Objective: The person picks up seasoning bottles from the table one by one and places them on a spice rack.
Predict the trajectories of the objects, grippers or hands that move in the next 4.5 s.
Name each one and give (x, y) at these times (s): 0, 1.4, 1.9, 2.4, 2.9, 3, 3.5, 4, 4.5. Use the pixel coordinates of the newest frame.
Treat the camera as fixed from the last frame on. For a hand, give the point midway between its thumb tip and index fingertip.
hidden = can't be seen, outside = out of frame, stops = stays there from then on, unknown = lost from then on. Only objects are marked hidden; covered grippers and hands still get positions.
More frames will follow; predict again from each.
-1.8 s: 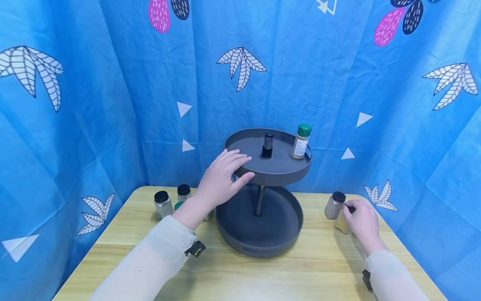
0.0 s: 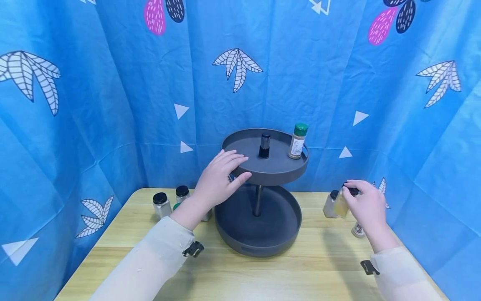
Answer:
black-lidded jar of yellow powder: (343, 202) (335, 168) (331, 154) (328, 143) (320, 137) (318, 136) (307, 138) (301, 142) (299, 147)
right hand: (343, 185) (334, 148) (332, 130) (328, 118) (318, 111) (316, 111) (303, 114) (297, 120) (295, 125)

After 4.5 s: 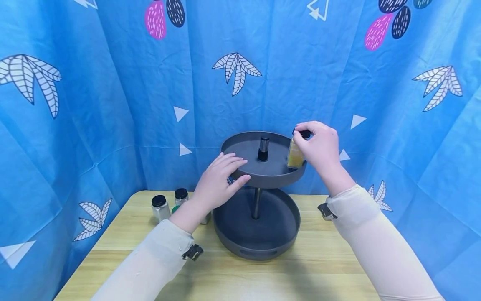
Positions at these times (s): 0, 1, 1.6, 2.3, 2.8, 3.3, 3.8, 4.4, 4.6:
right hand: (293, 129) (295, 131) (296, 133) (296, 133) (297, 132) (300, 136) (307, 145) (315, 157) (318, 162)

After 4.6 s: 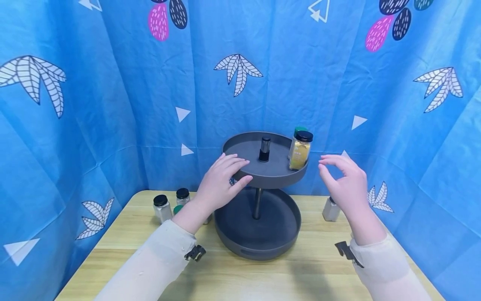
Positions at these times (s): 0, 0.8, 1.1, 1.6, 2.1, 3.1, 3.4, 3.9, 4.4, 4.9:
right hand: (318, 162) (331, 182) (337, 190) (349, 199) (353, 204) (359, 211) (360, 213) (360, 215) stops

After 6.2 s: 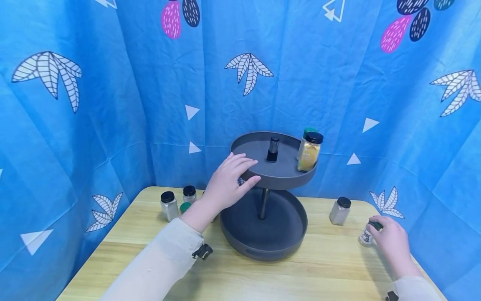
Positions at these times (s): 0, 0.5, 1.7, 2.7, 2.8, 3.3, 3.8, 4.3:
green-capped shaker with black characters on white label: (368, 234) (369, 235) (371, 229) (366, 213) (365, 212) (363, 203) (358, 195) (355, 187)
right hand: (368, 224) (368, 224) (373, 215) (371, 198) (370, 196) (368, 187) (364, 178) (363, 167)

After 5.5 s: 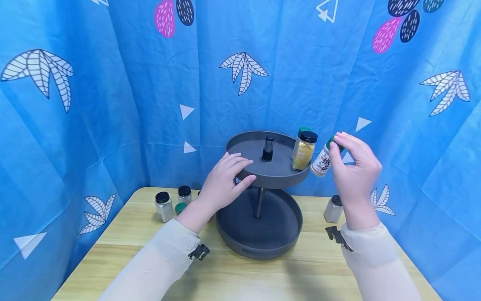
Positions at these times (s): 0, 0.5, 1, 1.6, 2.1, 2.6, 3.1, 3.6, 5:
green-capped shaker with black characters on white label: (324, 160) (313, 154) (301, 154) (296, 160) stops
right hand: (333, 138) (320, 134) (307, 134) (297, 142) (295, 144) (293, 144) (293, 144) (295, 146) (317, 163)

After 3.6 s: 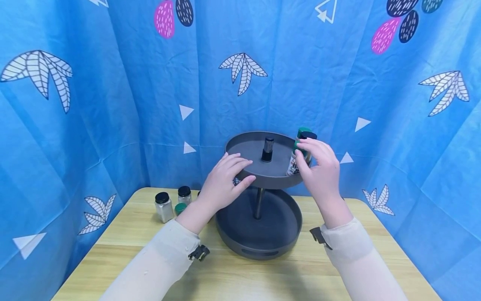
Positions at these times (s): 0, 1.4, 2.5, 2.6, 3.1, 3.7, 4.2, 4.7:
right hand: (295, 147) (317, 164) (332, 175) (333, 176) (337, 180) (339, 183) (336, 186) (335, 189)

